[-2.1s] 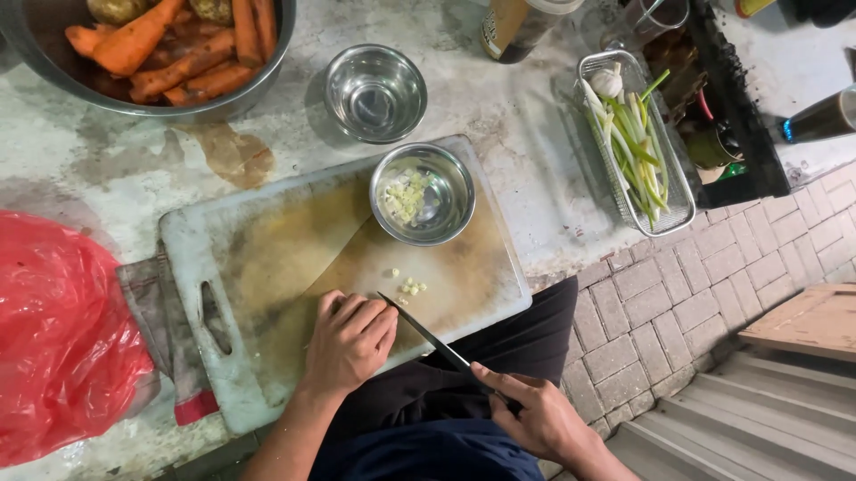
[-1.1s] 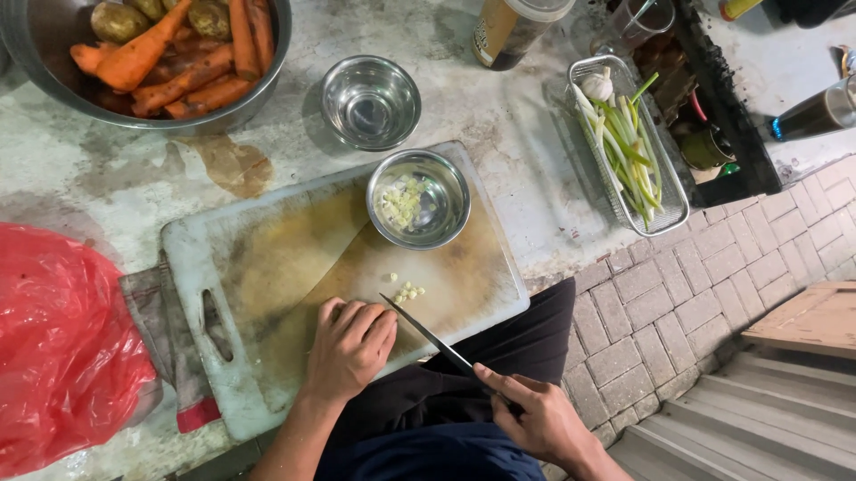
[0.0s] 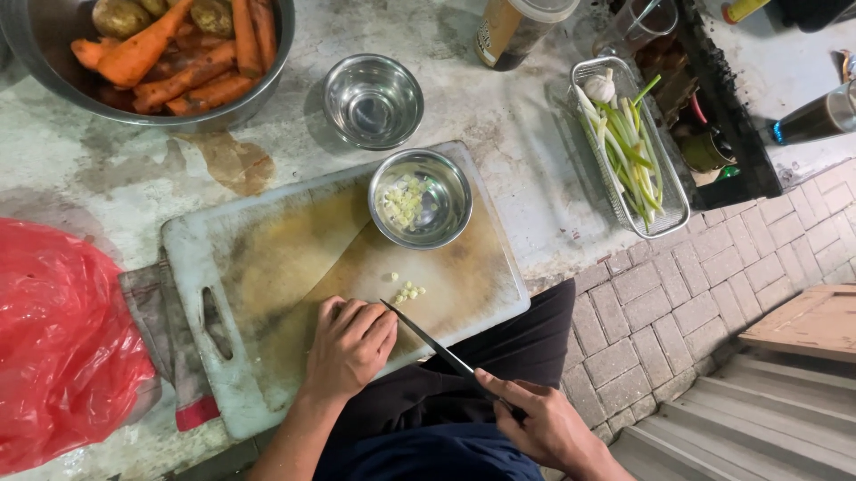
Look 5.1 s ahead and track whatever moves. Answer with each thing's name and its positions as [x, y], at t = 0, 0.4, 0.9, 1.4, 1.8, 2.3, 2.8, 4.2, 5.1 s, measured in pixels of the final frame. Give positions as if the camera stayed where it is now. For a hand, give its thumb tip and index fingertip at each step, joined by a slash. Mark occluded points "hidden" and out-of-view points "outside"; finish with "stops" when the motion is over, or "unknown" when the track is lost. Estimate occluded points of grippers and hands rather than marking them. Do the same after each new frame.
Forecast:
black-handled kitchen knife: [452, 359] [449, 357] [442, 349] [450, 345] [470, 340] [508, 324] [543, 302] [483, 362] [452, 366]
left hand: [384, 311]/[385, 327] [381, 311]/[385, 327] [389, 318]/[388, 332] [360, 306]/[371, 310] [382, 306]/[391, 304] [464, 314]/[462, 280] [475, 233]/[459, 199] [409, 308]/[398, 278] [400, 295]/[400, 279]
right hand: [498, 405]/[478, 370] [498, 403]/[476, 367] [486, 390]/[466, 356] [492, 389]/[474, 359] [510, 382]/[489, 362] [531, 364]/[517, 348] [566, 352]/[558, 333] [505, 390]/[496, 356] [472, 390]/[462, 353]

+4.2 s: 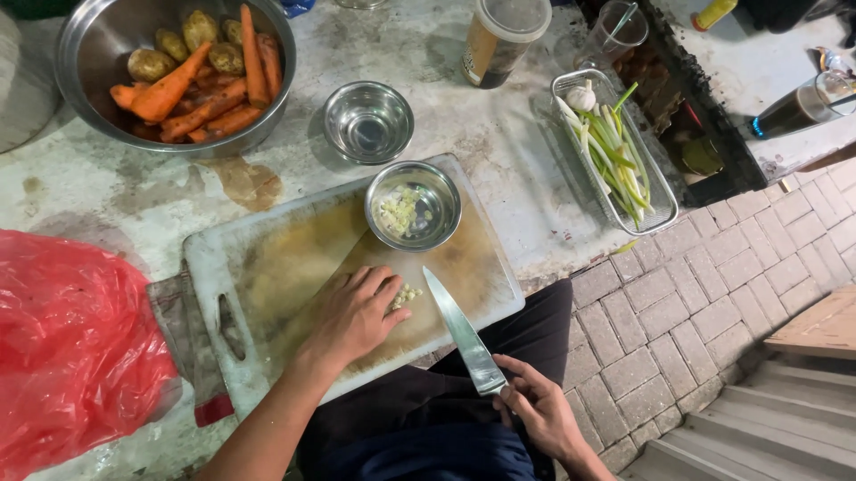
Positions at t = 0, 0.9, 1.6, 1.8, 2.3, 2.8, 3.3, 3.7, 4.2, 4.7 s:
black-handled kitchen knife: [480, 363] [450, 367] [447, 366] [451, 367] [472, 313] [491, 345] [486, 337] [457, 350] [452, 351] [447, 351]
pile of green onion slices: [404, 295] [400, 293] [396, 285] [401, 274] [425, 211] [407, 215] hidden hidden hidden hidden
left hand: [407, 312]/[395, 285] [398, 301]/[397, 286] [403, 289]/[397, 293] [404, 288]/[410, 270] [404, 216]/[419, 225] [395, 201]/[390, 215] [404, 242]/[391, 253] [374, 315]/[370, 304] [379, 308]/[390, 311] [376, 309]/[384, 310]
right hand: [502, 389]/[493, 357] [470, 389]/[459, 355] [466, 388]/[458, 352] [472, 394]/[465, 354] [490, 341]/[485, 300] [512, 376]/[506, 338] [508, 372]/[504, 333] [481, 380]/[473, 342] [477, 380]/[469, 344] [473, 380]/[464, 345]

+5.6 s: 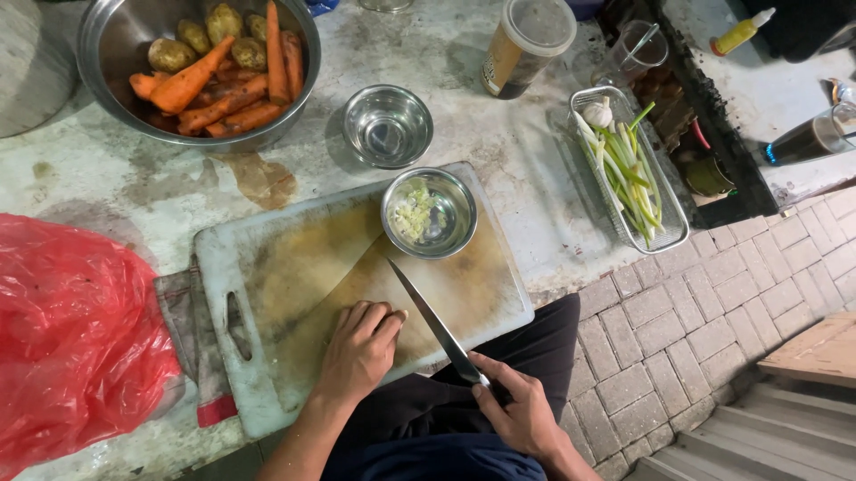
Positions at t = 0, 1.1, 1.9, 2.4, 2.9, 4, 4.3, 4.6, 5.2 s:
black-handled kitchen knife: [455, 354] [456, 354] [455, 356] [458, 356] [453, 363] [432, 352] [460, 380] [466, 384] [460, 365]
green onion stalk: [368, 322] [364, 326] [362, 329] [358, 328] [353, 332] hidden hidden hidden [354, 333]
left hand: [399, 317]/[398, 323] [396, 322]/[403, 324] [399, 327]/[402, 333] [390, 318]/[394, 323] [380, 321]/[387, 333] [383, 327]/[389, 330] [383, 321]/[387, 333] [382, 319]/[385, 329] [377, 327]/[387, 333]
right hand: [478, 388]/[472, 354] [478, 387]/[473, 356] [477, 389]/[472, 358] [480, 387]/[478, 350] [480, 400]/[468, 365] [460, 390]/[444, 351] [498, 430]/[481, 390] [502, 432]/[486, 392] [493, 410]/[479, 375]

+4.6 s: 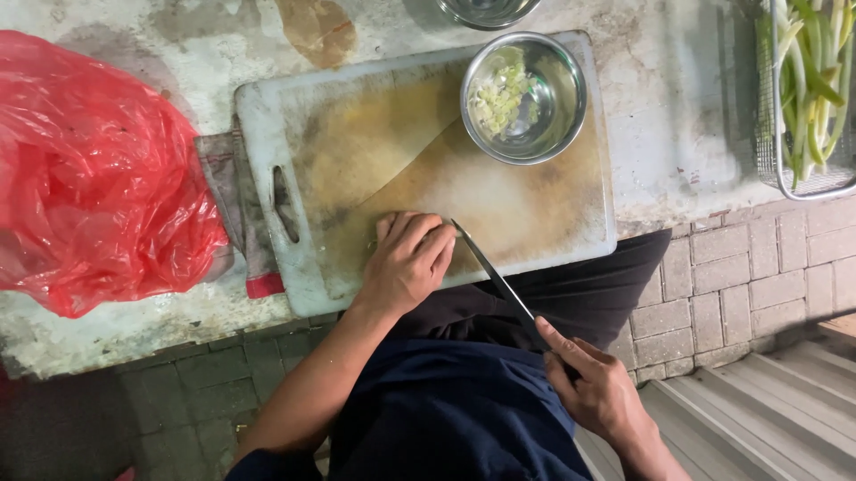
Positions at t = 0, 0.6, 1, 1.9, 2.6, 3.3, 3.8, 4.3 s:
black-handled kitchen knife: [520, 307] [521, 290] [509, 295] [512, 296] [531, 287] [513, 287] [512, 287] [526, 303]
left hand: [445, 228]/[447, 239] [437, 234]/[448, 245] [443, 235]/[447, 246] [451, 233]/[454, 250] [465, 237]/[462, 249] [452, 228]/[457, 241] stops
right hand: [549, 361]/[542, 320] [548, 341]/[542, 305] [543, 348]/[532, 312] [551, 352]/[538, 313] [555, 334]/[551, 293] [546, 337]/[536, 300] [546, 338]/[535, 301] [558, 357]/[547, 319]

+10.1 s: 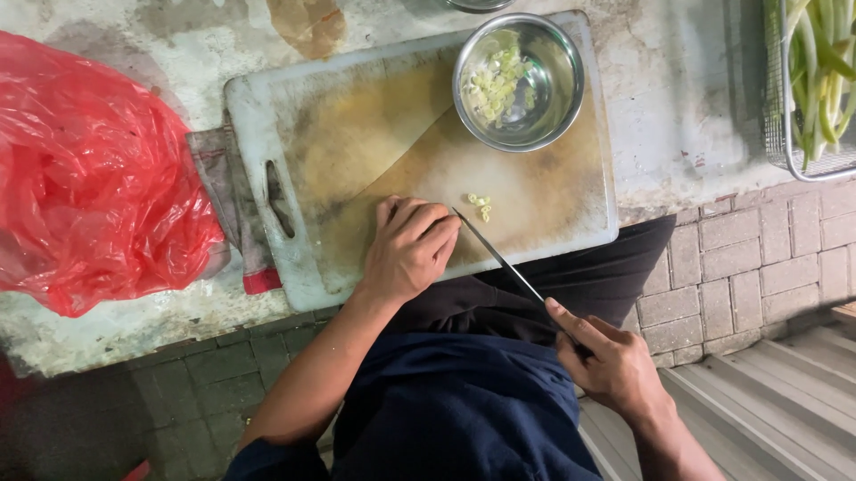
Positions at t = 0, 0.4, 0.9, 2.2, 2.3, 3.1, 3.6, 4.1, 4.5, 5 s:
black-handled kitchen knife: [527, 287] [516, 277] [512, 274] [516, 276] [525, 285] [537, 274] [530, 287] [526, 284] [517, 274] [535, 276]
right hand: [565, 337]/[552, 303] [552, 326]/[540, 290] [547, 323]/[536, 284] [551, 327]/[541, 288] [561, 337]/[550, 299] [570, 330]/[564, 293] [565, 339]/[556, 302] [564, 338]/[550, 300] [554, 326]/[541, 287] [570, 334]/[563, 294]

